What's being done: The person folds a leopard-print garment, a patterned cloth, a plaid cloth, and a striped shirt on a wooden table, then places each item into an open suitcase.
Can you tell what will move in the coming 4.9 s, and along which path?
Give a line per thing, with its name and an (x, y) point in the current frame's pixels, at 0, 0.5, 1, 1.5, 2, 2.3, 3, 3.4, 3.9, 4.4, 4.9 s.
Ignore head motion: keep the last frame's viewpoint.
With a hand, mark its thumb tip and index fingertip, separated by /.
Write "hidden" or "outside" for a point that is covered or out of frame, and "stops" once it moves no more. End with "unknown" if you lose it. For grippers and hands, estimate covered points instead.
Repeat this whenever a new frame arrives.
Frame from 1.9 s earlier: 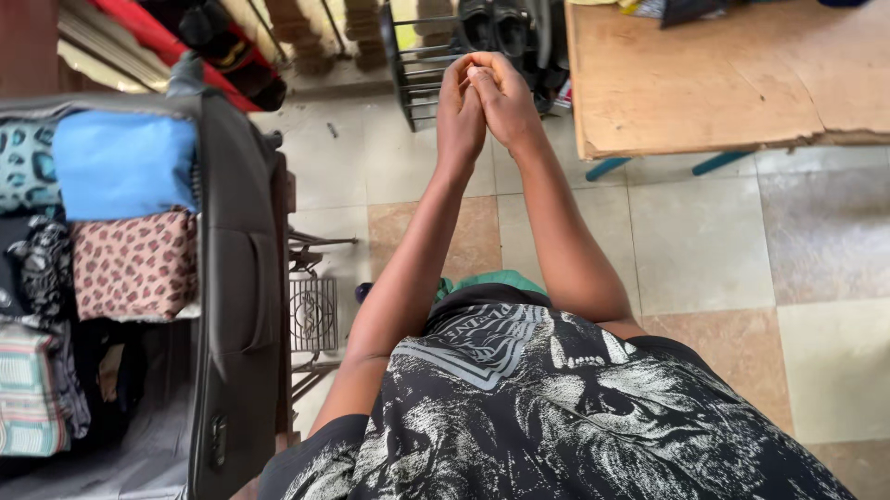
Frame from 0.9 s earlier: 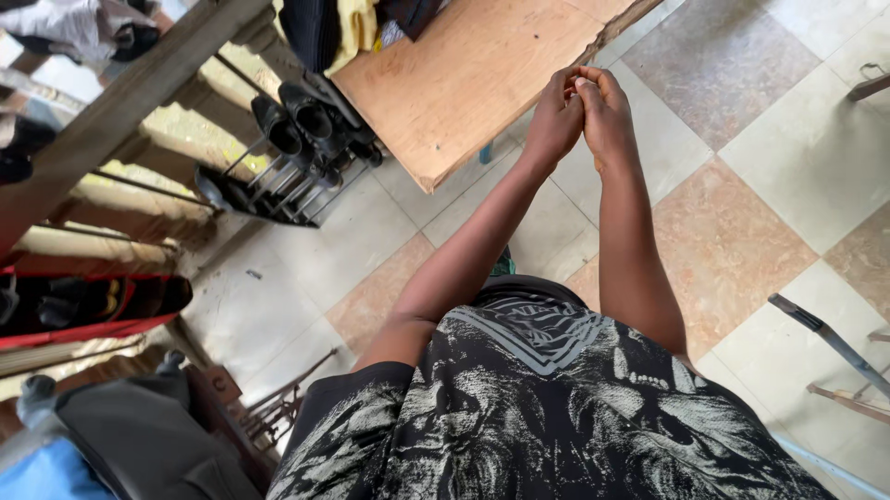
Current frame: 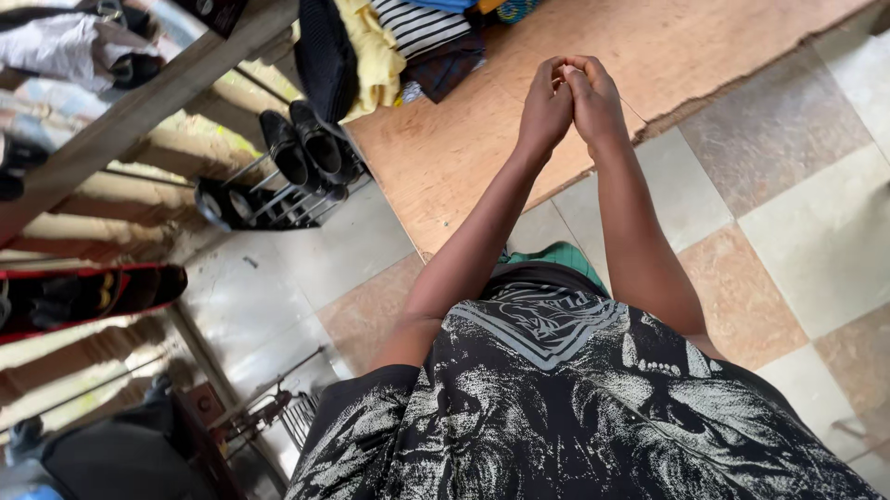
black-and-white striped shirt: (421, 24) (421, 24) (404, 14) outside (519, 62) (545, 115) (545, 117) (549, 112) (580, 95) (596, 88) (575, 101)
left hand: (566, 80)/(565, 60) (449, 78)/(443, 61) (425, 50)/(408, 45) (449, 45)/(437, 46) (501, 95)/(491, 92) (531, 138)/(514, 139) (551, 144)/(521, 148) (554, 117)/(549, 126) (577, 87)/(566, 85) (610, 117)/(599, 81) (502, 160)/(496, 150)
right hand: (571, 69)/(560, 62) (457, 55)/(457, 53) (420, 33)/outside outside outside (586, 69)/(590, 63) (566, 157)/(551, 115) (576, 144)/(569, 92) (640, 56)/(636, 38) (614, 94)/(612, 54) (615, 101)/(610, 59)

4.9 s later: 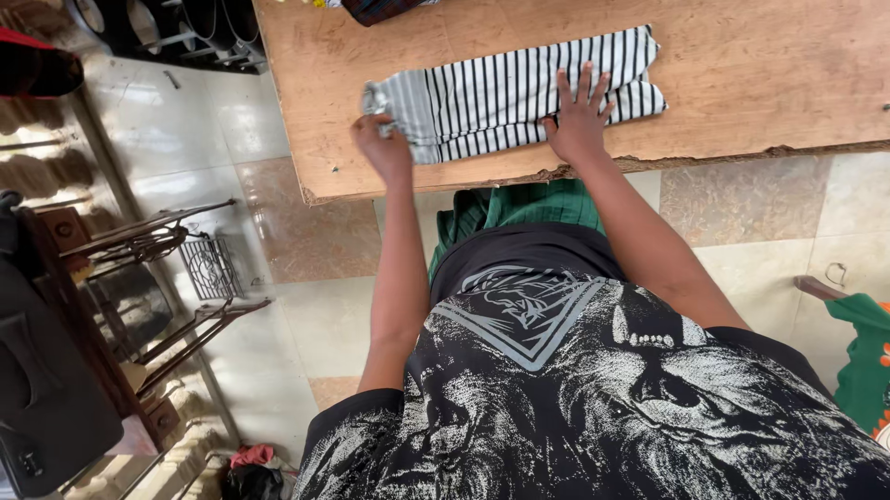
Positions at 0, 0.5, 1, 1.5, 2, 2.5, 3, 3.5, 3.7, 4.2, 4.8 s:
black-and-white striped shirt: (512, 97) (500, 108) (503, 119) (502, 120) (500, 120) (496, 90) (494, 77) (494, 85) (493, 86) (500, 116) (497, 101)
left hand: (393, 136)/(388, 123) (416, 160)/(403, 137) (385, 165)/(378, 170) (412, 160)/(410, 169) (372, 99)/(375, 104) (431, 126)/(405, 102) (421, 125)/(407, 92) (393, 148)/(395, 136) (396, 158)/(396, 147) (410, 232)/(410, 219) (383, 180)/(382, 171)
right hand: (546, 122)/(561, 71) (546, 129)/(564, 80) (614, 106)/(634, 103) (598, 94)/(605, 97) (615, 47)/(608, 51) (576, 84)/(588, 53) (566, 84)/(578, 47) (579, 104)/(581, 79) (586, 109)/(578, 96) (608, 184)/(593, 174) (613, 122)/(608, 111)

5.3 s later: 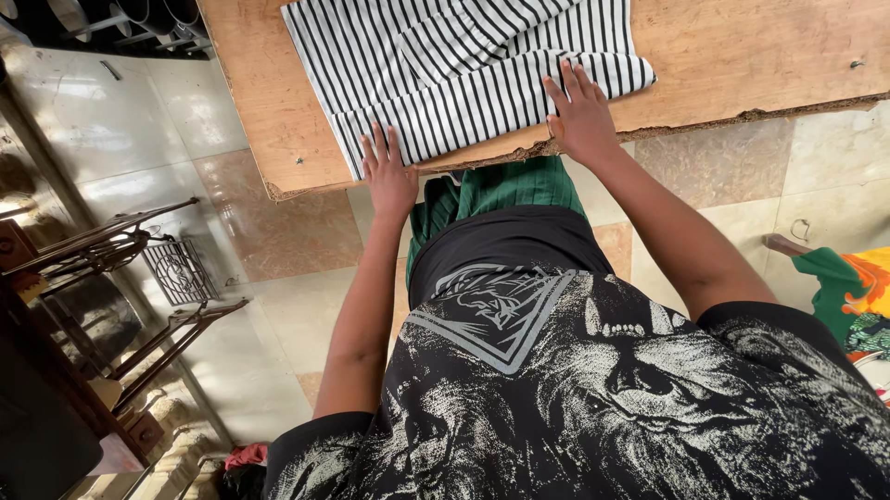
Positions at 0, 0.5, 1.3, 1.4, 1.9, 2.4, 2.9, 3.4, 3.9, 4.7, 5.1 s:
black-and-white striped shirt: (466, 76) (469, 71) (487, 69) (487, 68) (488, 93) (485, 105) (491, 105) (490, 85) (489, 89) (493, 84) (532, 76)
left hand: (411, 165)/(388, 130) (348, 71)/(324, 34) (320, 36)/(319, 10) (319, 36)/(324, 21) (346, 154)/(350, 148) (417, 128)/(389, 99) (467, 132)/(418, 96) (420, 108)/(379, 75) (359, 130)/(338, 136) (363, 123)/(352, 98) (444, 107)/(431, 71)
right hand: (551, 118)/(548, 81) (577, 8)/outside outside outside (620, 65)/(614, 64) (560, 70)/(579, 40) (537, 93)/(576, 48) (543, 79)/(588, 32) (541, 79)/(587, 31) (461, 145)/(449, 99) (485, 88)/(475, 74)

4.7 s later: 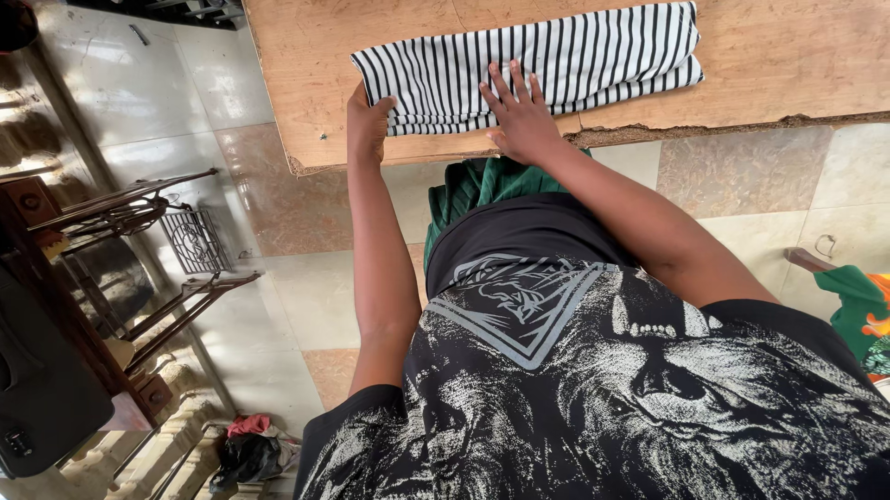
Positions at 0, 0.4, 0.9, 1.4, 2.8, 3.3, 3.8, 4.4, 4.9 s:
black-and-white striped shirt: (528, 69) (570, 63) (574, 63) (575, 65) (574, 51) (608, 52) (587, 55) (563, 46) (558, 45)
left hand: (393, 102)/(383, 76) (477, 90)/(466, 52) (523, 101)/(515, 67) (464, 77)/(445, 65) (527, 53)/(496, 34) (593, 51)/(577, 33) (578, 89)/(581, 38) (582, 106)/(561, 49) (573, 105)/(563, 44)
right hand: (489, 132)/(481, 82) (520, 73)/(510, 58) (552, 74)/(561, 54) (559, 79)/(563, 68) (520, 115)/(541, 62) (587, 90)/(583, 82) (584, 82)/(577, 85) (598, 43)/(601, 36) (605, 28)/(614, 26)

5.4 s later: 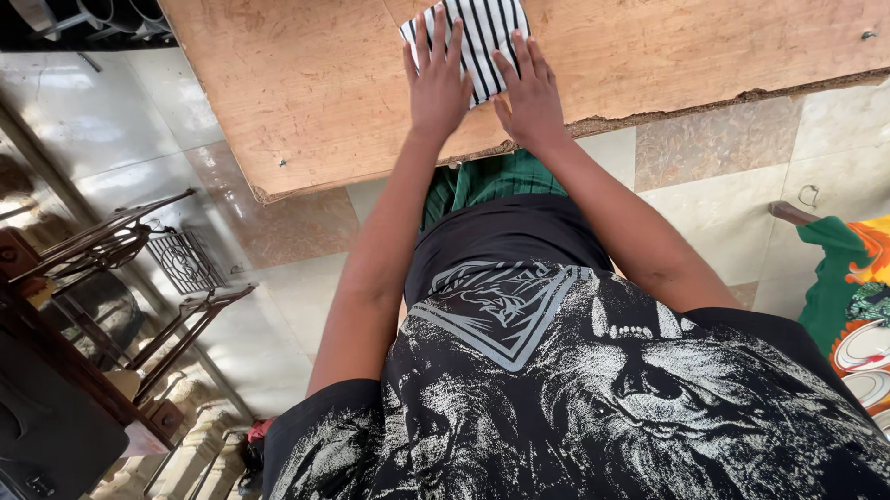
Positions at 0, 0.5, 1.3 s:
black-and-white striped shirt: (469, 49) (468, 58) (448, 70)
left hand: (462, 74)/(459, 31) (477, 100)/(439, 49) (429, 111)/(411, 109)
right hand: (495, 97)/(496, 51) (463, 99)/(461, 48) (481, 53)/(495, 26)

